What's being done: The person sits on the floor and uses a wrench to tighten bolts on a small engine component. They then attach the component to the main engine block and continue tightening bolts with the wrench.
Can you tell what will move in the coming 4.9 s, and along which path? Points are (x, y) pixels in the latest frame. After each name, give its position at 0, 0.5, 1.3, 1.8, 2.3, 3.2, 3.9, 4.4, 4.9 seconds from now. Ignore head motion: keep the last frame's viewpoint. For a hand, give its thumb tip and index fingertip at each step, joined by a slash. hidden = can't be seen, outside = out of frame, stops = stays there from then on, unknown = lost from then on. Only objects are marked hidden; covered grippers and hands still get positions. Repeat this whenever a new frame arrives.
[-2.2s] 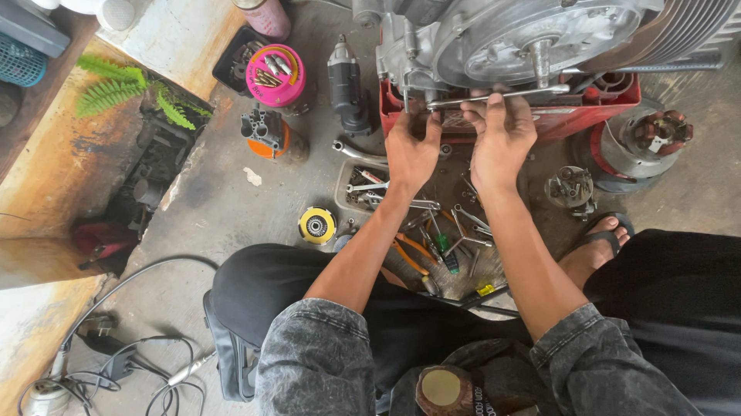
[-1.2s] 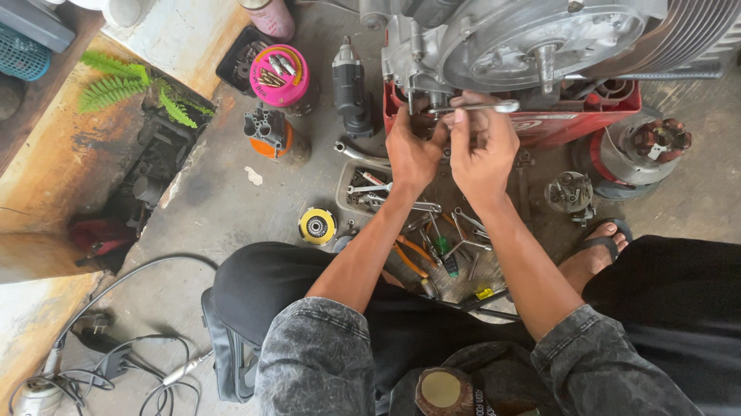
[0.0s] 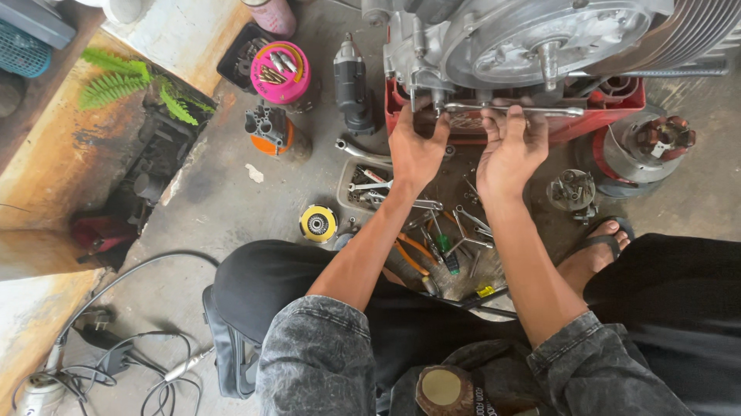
long silver wrench: (513, 110) (474, 99) (495, 104) (514, 104) (469, 101) (511, 112) (440, 103) (500, 107) (511, 108)
right hand: (517, 106)/(521, 105) (461, 103)/(467, 86) (497, 99)/(500, 109) (505, 105)/(509, 93) (456, 103)/(458, 89) (512, 110)/(513, 103) (433, 104)/(433, 91) (500, 103)/(497, 100) (508, 105)/(509, 96)

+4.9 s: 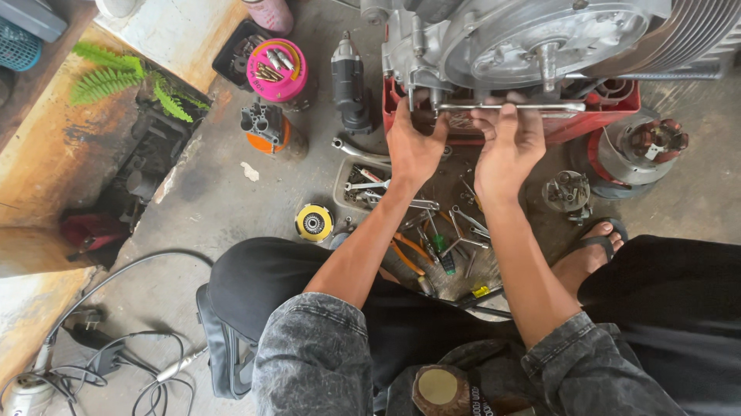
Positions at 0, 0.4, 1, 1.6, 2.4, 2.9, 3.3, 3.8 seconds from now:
long silver wrench: (511, 107) (484, 97) (496, 108) (500, 102) (497, 109) (507, 97) (453, 101) (506, 104)
right hand: (508, 105)/(509, 96) (469, 100)/(472, 85) (495, 105)/(495, 107) (485, 102)/(487, 90) (498, 109)/(494, 106) (499, 99)/(491, 89) (444, 100)/(441, 90) (500, 102)/(491, 99)

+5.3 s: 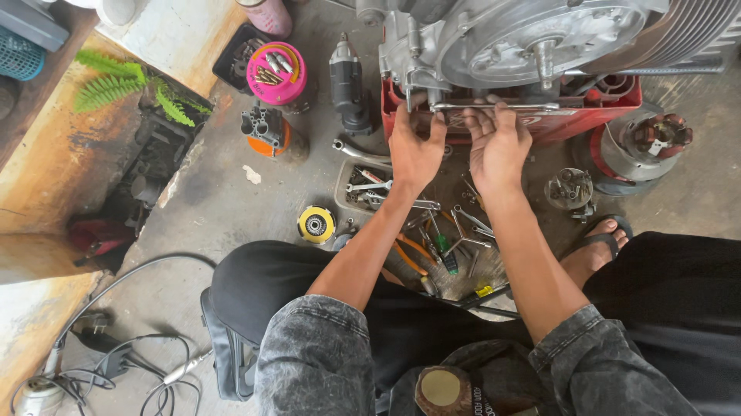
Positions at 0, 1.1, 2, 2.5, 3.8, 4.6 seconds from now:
long silver wrench: (496, 106) (503, 103) (475, 101) (505, 107) (502, 108) (534, 122)
silver metal sleeve with bolt: (435, 98) (435, 96) (435, 97) (436, 98) (435, 98) (440, 124)
left hand: (438, 116)/(425, 99) (437, 114)/(427, 105) (443, 120)/(418, 102) (443, 115)/(421, 109) (442, 118)/(420, 102) (441, 152)/(437, 137)
right hand: (496, 104)/(488, 100) (501, 102)/(487, 98) (464, 103)/(456, 95) (497, 104)/(486, 97) (498, 108)/(489, 100) (533, 118)/(523, 120)

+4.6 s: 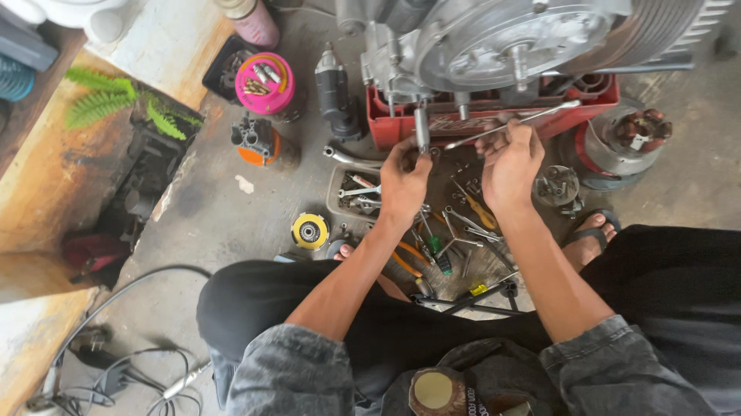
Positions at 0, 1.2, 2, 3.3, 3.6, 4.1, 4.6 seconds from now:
long silver wrench: (513, 124) (540, 162) (523, 168) (547, 136) (487, 185) (460, 214) (459, 214)
silver metal sleeve with bolt: (423, 129) (509, 195) (499, 181) (472, 153) (452, 152) (462, 158) (460, 158)
left hand: (425, 156)/(421, 142) (499, 224)/(505, 196) (498, 209)/(507, 199) (474, 182)/(479, 157) (458, 179)/(468, 163) (461, 173)/(466, 174) (462, 174)/(463, 167)
right hand: (511, 120)/(502, 122) (522, 170)/(508, 181) (499, 199)/(504, 187) (538, 158)/(524, 154) (493, 197)/(499, 204) (468, 231)/(470, 217) (469, 225)/(470, 213)

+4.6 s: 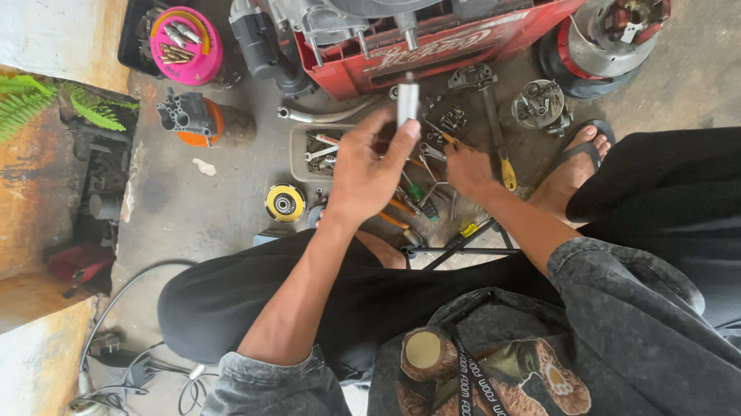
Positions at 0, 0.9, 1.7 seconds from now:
silver metal sleeve with bolt: (408, 105) (411, 104) (436, 86)
left hand: (412, 126)/(415, 115) (401, 120)/(402, 104) (366, 133)/(380, 118)
right hand: (451, 166)/(451, 151) (408, 122)/(407, 104) (430, 88)/(433, 77)

